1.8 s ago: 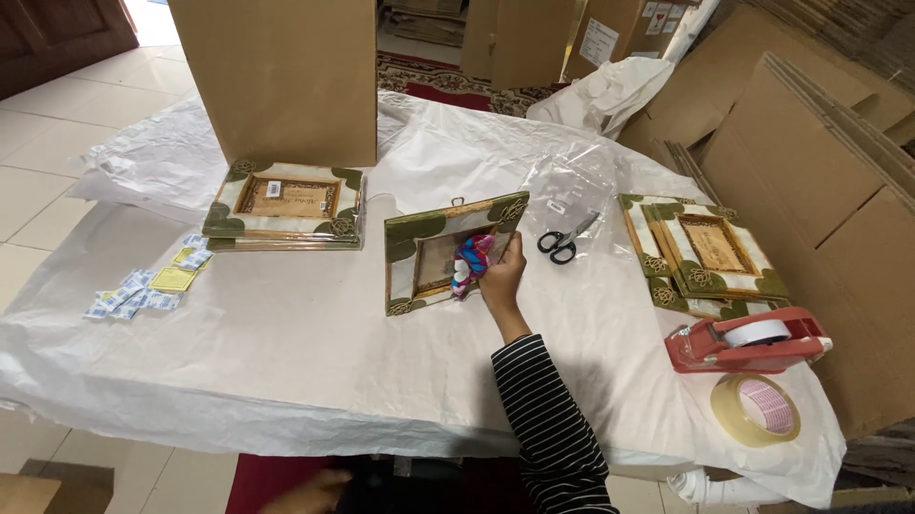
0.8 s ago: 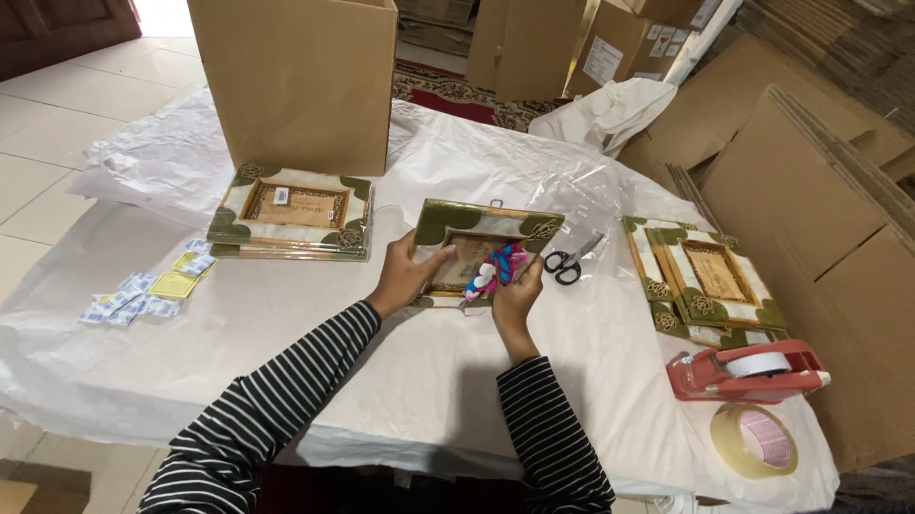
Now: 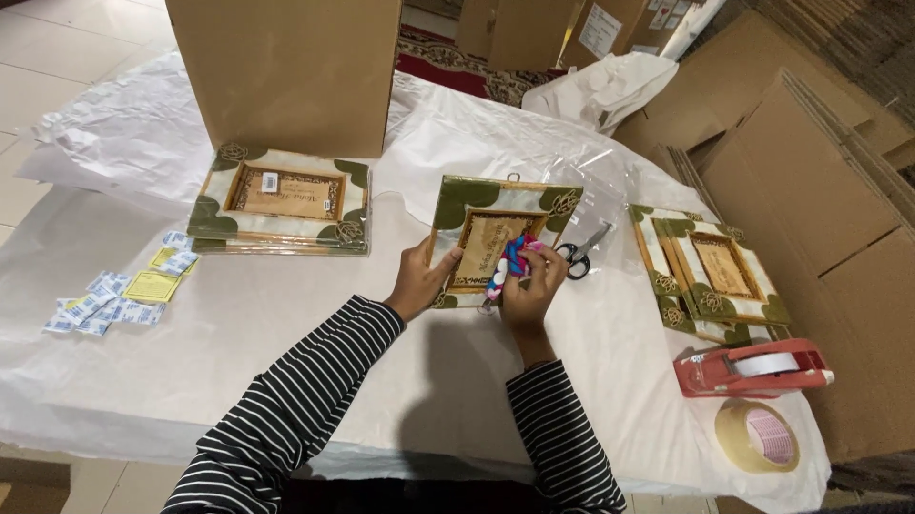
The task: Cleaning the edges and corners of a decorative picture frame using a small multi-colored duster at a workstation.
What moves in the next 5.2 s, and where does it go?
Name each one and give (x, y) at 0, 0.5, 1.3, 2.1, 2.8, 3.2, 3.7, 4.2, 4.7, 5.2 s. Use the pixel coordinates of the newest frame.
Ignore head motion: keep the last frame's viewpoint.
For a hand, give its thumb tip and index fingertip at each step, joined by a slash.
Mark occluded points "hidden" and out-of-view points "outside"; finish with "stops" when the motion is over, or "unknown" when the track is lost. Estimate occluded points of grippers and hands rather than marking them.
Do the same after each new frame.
green and white picture frame: (499, 246) (486, 241) (478, 235) (474, 232) (479, 234) (476, 233) (476, 231) (484, 238) stops
multi-colored duster cloth: (512, 263) (480, 217) (450, 277) (460, 273) (500, 210) (491, 274) (462, 278) (468, 279) (478, 243) (502, 244)
left hand: (467, 246)/(453, 261) (447, 239)/(444, 260) (438, 238)/(433, 259) (434, 235)/(433, 253) (447, 234)/(440, 255) (440, 232)/(438, 251) (438, 231)/(439, 247) (445, 235)/(441, 255) (461, 247)/(447, 253) (468, 252)/(450, 252)
right hand: (512, 253)/(519, 257) (465, 229)/(470, 213) (457, 286)/(457, 286) (469, 282)/(462, 283) (512, 212)/(506, 205) (496, 259)/(492, 261) (471, 283)/(469, 282) (461, 262)/(460, 265) (482, 219)/(479, 216) (514, 222)/(513, 220)

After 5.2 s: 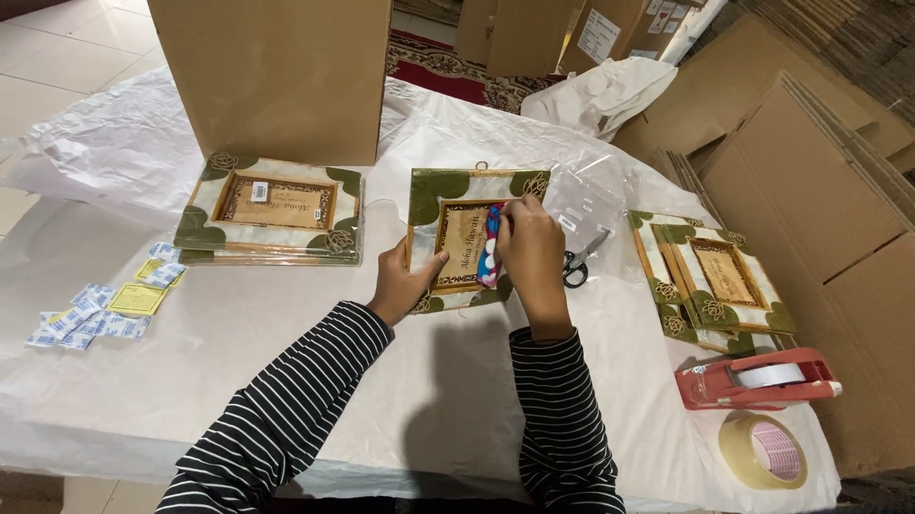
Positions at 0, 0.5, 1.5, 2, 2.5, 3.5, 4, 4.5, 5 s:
multi-colored duster cloth: (490, 244) (458, 254) (479, 274) (442, 282) (458, 289) (452, 305) (442, 308) (474, 288) (441, 297)
left hand: (453, 253)/(435, 253) (434, 241)/(427, 253) (430, 238)/(425, 261) (427, 242)/(426, 254) (429, 240)/(429, 254) (420, 231)/(425, 245) (423, 231)/(426, 248) (438, 239)/(435, 251) (433, 236)/(427, 254)
right hand: (502, 221)/(501, 218) (464, 232)/(460, 229) (499, 255)/(495, 256) (452, 260)/(449, 263) (470, 271)/(468, 272) (462, 273)/(462, 271) (453, 275)/(452, 279) (497, 266)/(494, 261) (453, 271)/(453, 271)

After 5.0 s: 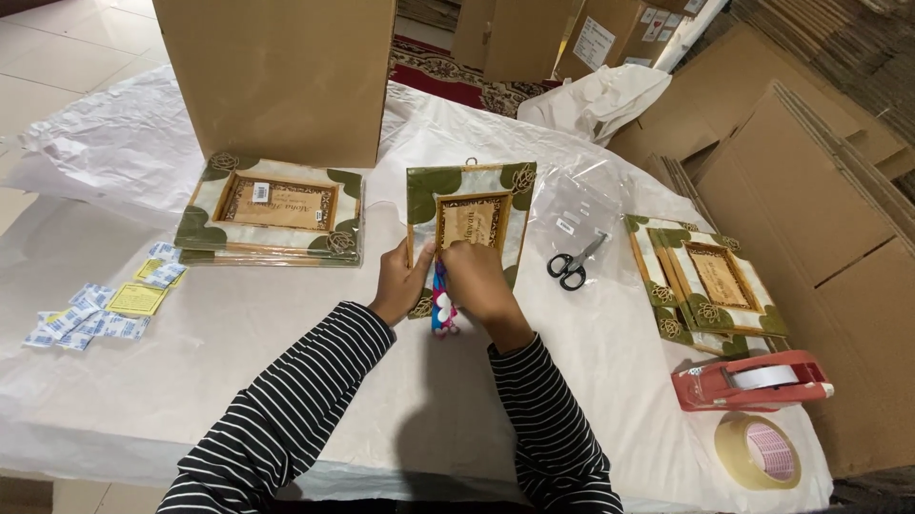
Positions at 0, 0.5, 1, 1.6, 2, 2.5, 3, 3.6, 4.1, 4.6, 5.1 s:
green and white picture frame: (469, 237) (471, 240) (470, 238) (472, 240) (474, 242) (480, 246) (483, 247) (470, 237) (463, 234) (465, 237) (451, 232)
multi-colored duster cloth: (442, 300) (475, 280) (447, 280) (454, 263) (480, 248) (453, 258) (457, 251) (474, 271) (453, 290) (432, 269) (433, 295)
left hand: (435, 239)/(429, 256) (438, 239)/(429, 264) (436, 241)/(430, 258) (438, 244)/(434, 257) (440, 246)/(432, 261) (444, 253)/(436, 264) (439, 257)/(432, 268) (434, 243)/(432, 263) (424, 242)/(426, 259) (433, 242)/(428, 257) (423, 235)/(425, 242)
right hand: (454, 273)/(454, 274) (501, 255)/(502, 254) (453, 253)/(451, 256) (473, 243)/(475, 238) (502, 228)/(503, 224) (459, 235)/(460, 232) (473, 227)/(472, 224) (497, 252)/(499, 249) (469, 263)/(468, 265) (441, 243)/(439, 241) (435, 293)/(440, 275)

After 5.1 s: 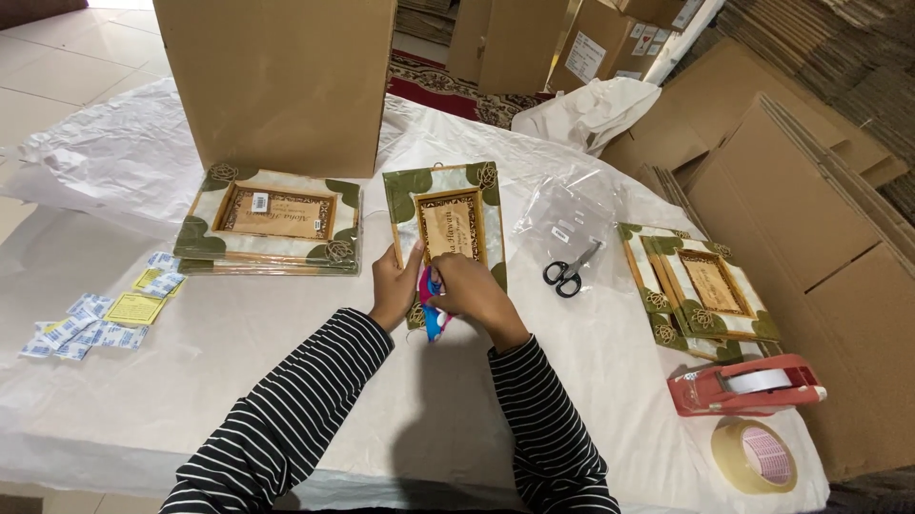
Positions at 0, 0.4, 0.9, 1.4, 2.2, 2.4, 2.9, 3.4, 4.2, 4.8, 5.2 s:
green and white picture frame: (449, 240) (464, 245) (454, 242) (469, 248) (463, 242) (471, 247) (444, 240) stops
multi-colored duster cloth: (432, 303) (454, 241) (447, 300) (476, 240) (476, 278) (486, 230) (476, 293) (451, 317) (433, 305) (427, 311) (431, 315)
left hand: (422, 243)/(424, 250) (433, 253)/(430, 263) (424, 245)/(424, 261) (441, 250)/(433, 267) (433, 250)/(432, 262) (442, 257)/(436, 265) (415, 241)/(421, 254) stops
right hand: (433, 300)/(439, 282) (471, 238)/(464, 224) (453, 282)/(446, 284) (483, 226)/(474, 221) (479, 267)/(469, 267) (499, 225)/(491, 218) (479, 276)/(472, 275) (449, 298)/(442, 298) (436, 296)/(432, 288) (434, 313)/(432, 310) (439, 315)/(436, 311)

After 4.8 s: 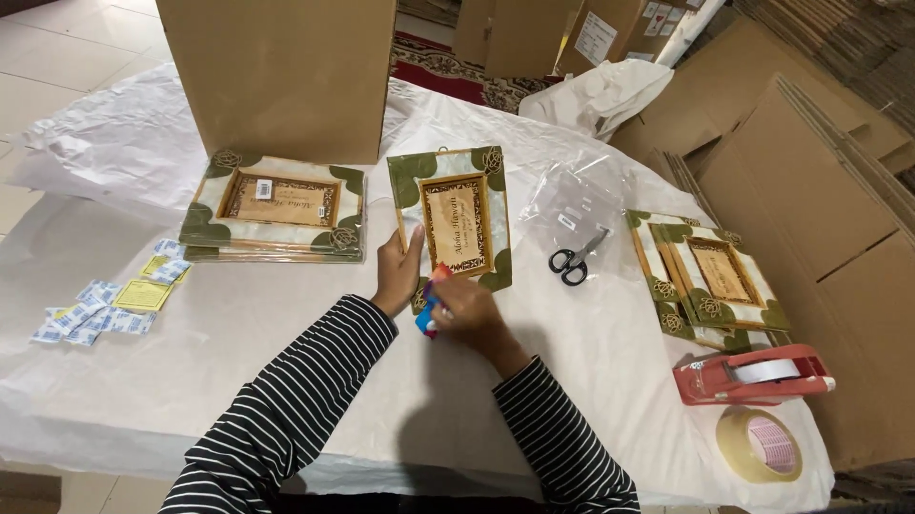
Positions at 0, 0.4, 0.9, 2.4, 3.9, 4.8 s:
multi-colored duster cloth: (430, 300) (435, 303) (433, 306) (429, 308) (465, 298) (505, 295)
right hand: (438, 301)/(436, 299) (443, 303)/(440, 299) (438, 305)/(433, 297) (438, 311)/(433, 310) (470, 291)/(475, 291) (512, 282)/(519, 279)

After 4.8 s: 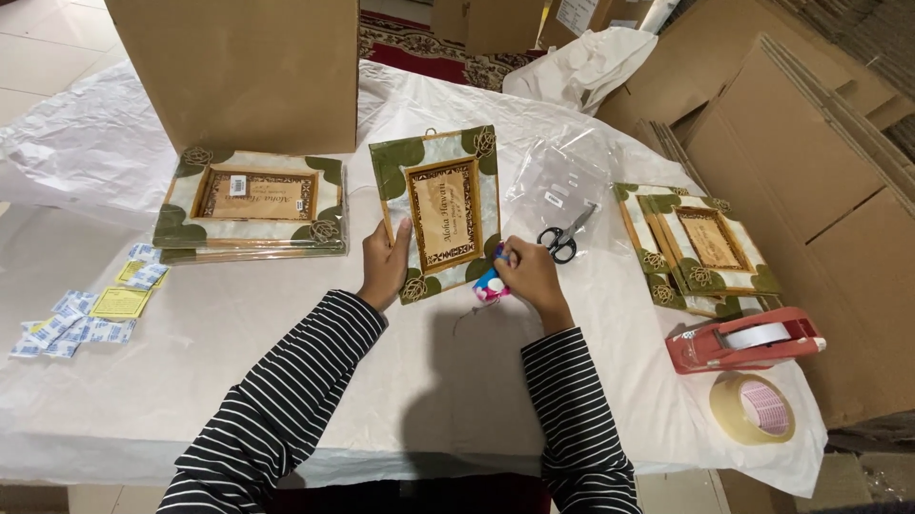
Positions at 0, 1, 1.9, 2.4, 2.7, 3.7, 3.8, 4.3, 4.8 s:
green and white picture frame: (440, 213) (450, 216) (464, 224) (474, 232) (481, 236) (503, 242) (498, 242) (503, 245) (505, 247)
multi-colored duster cloth: (493, 277) (492, 259) (509, 227) (512, 239) (544, 224) (572, 231) (566, 233) (540, 245) (530, 254)
left hand: (404, 220)/(409, 241) (415, 225)/(418, 240) (431, 231)/(425, 246) (438, 241)/(429, 257) (441, 246)/(426, 259) (452, 269)/(426, 277) (453, 266)/(427, 276) (455, 270)/(431, 277) (456, 275)/(432, 279)
right hand: (499, 263)/(506, 260) (503, 253)/(500, 246) (506, 235)/(506, 231) (515, 230)/(520, 226) (532, 233)/(544, 222) (510, 248)/(568, 230) (505, 250)/(562, 231) (472, 263)/(521, 228) (465, 277)/(503, 242)

